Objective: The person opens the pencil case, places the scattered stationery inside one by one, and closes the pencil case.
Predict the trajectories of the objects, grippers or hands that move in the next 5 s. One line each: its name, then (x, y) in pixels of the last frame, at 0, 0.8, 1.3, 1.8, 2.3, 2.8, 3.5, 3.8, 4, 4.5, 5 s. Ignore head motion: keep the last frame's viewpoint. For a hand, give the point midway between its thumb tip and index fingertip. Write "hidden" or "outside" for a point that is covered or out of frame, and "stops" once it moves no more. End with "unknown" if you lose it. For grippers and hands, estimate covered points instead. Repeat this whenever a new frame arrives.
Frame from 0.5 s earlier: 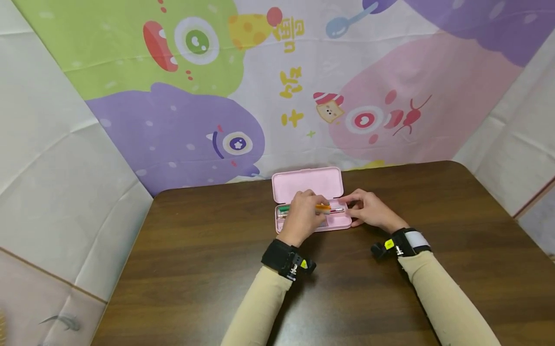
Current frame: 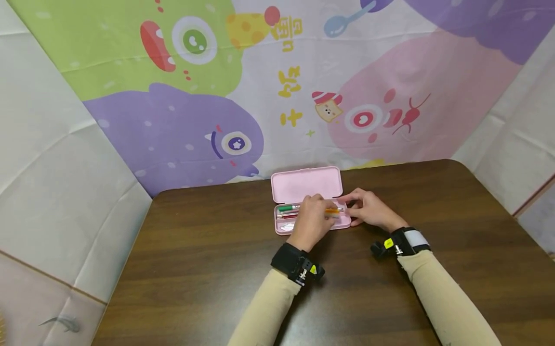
left hand: (331, 211) (331, 215) (331, 217) (330, 217) (329, 218) (328, 219) (327, 208) (316, 206) (303, 206) (281, 205) (275, 205)

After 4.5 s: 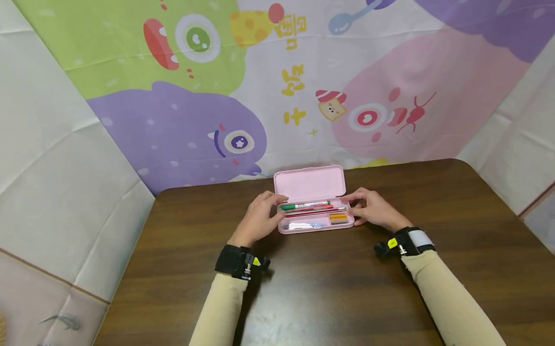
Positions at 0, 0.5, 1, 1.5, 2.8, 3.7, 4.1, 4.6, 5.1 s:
left hand: (283, 204) (278, 204) (282, 214) stops
right hand: (338, 205) (338, 205) (338, 205) (338, 205) (336, 167) (335, 170) (325, 183) (323, 205) (320, 214)

